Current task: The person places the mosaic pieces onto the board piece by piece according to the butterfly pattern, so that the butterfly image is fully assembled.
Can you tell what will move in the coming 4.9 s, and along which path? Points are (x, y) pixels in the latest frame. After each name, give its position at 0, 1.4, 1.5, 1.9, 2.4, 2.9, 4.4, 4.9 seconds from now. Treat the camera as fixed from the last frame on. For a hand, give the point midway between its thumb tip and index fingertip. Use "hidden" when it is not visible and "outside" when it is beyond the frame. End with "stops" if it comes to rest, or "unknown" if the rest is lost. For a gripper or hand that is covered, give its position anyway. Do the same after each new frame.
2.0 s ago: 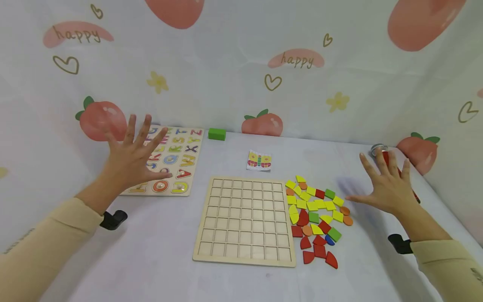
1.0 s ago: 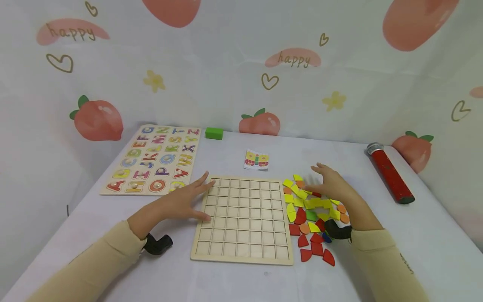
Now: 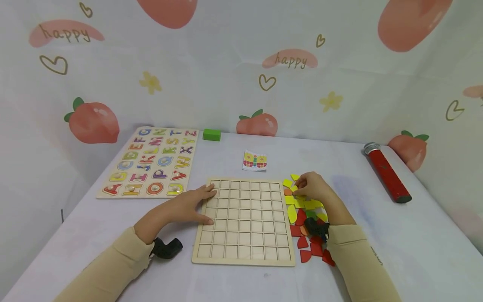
yellow quarter-circle tile: (294, 188) (239, 182) (233, 185) (221, 191) stops
right hand: (292, 191) (237, 182) (231, 183) (219, 188) (219, 192) (222, 188) (294, 183) (293, 184)

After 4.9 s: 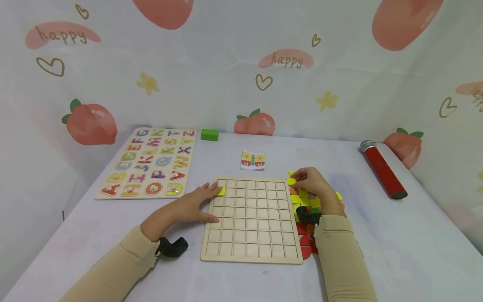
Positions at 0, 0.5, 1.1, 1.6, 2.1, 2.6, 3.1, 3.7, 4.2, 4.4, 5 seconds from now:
yellow square tile: (291, 181) (290, 178) (259, 179) (233, 189) stops
yellow quarter-circle tile: (291, 173) (291, 173) (291, 173) (291, 173) (291, 173) (291, 173) (292, 174) (292, 174) (293, 174) (292, 174) (268, 172)
right hand: (290, 182) (292, 176) (259, 178) (232, 188) (230, 191) (232, 189) (268, 170) (292, 171) (292, 175) (293, 175) (267, 171)

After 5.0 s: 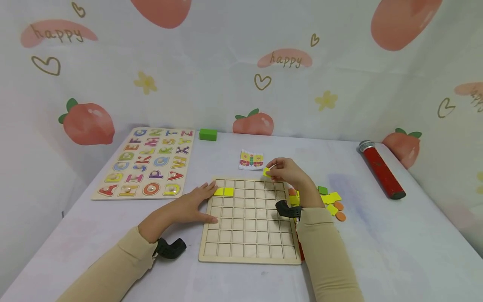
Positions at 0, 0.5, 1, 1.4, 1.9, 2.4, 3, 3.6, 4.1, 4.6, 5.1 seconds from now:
yellow quarter-circle tile: (266, 172) (245, 185) (238, 192) stops
orange round tile: (297, 181) (297, 181) (297, 181) (297, 181) (297, 181) (297, 182) (293, 180) (288, 176) (260, 185) (250, 193) (249, 193)
right hand: (265, 172) (243, 184) (236, 192) (238, 190) (279, 176) (297, 181) (292, 181) (287, 174) (257, 183) (249, 192) (249, 192)

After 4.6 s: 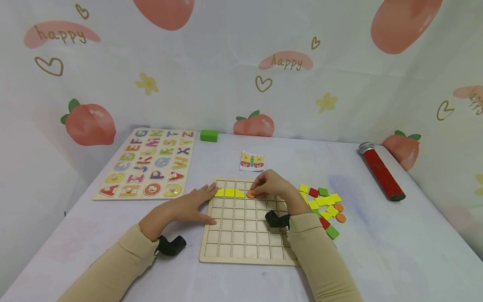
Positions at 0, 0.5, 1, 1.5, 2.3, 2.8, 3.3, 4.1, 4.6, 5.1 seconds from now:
yellow quarter-circle tile: (297, 211) (297, 211) (297, 211) (297, 211) (297, 211) (298, 208) (289, 202) (259, 191) (261, 194) (260, 196)
right hand: (249, 193) (250, 193) (273, 190) (295, 207) (297, 212) (296, 210) (288, 200) (258, 189) (259, 193) (258, 195)

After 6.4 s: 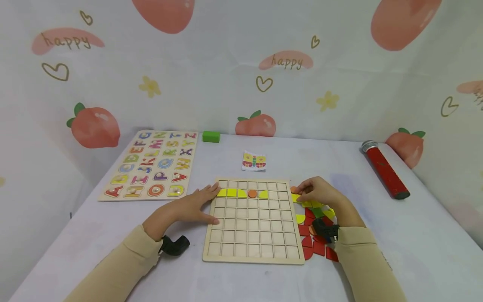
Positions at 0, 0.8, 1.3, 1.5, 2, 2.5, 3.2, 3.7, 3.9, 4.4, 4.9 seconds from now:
yellow square tile: (296, 198) (297, 198) (286, 193) (279, 193) (273, 194) stops
yellow quarter-circle tile: (300, 218) (300, 218) (300, 218) (300, 218) (300, 218) (300, 218) (300, 218) (300, 218) (301, 218) (297, 202) (287, 197)
right hand: (294, 198) (295, 200) (285, 191) (278, 191) (272, 194) (273, 194) (295, 214) (299, 221) (299, 218) (294, 201) (283, 196)

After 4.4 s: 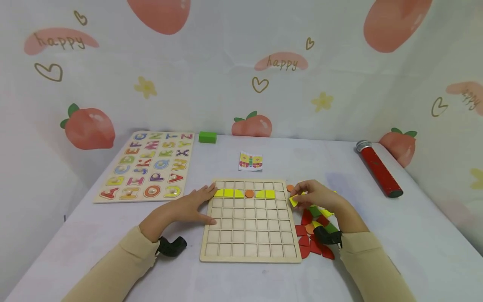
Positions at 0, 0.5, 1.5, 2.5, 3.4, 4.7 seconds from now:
yellow quarter-circle tile: (294, 201) (283, 196) stops
yellow square tile: (300, 193) (300, 193) (300, 193) (300, 193) (300, 193) (254, 192)
right hand: (291, 200) (280, 196) (277, 195) (299, 193) (298, 195) (251, 190)

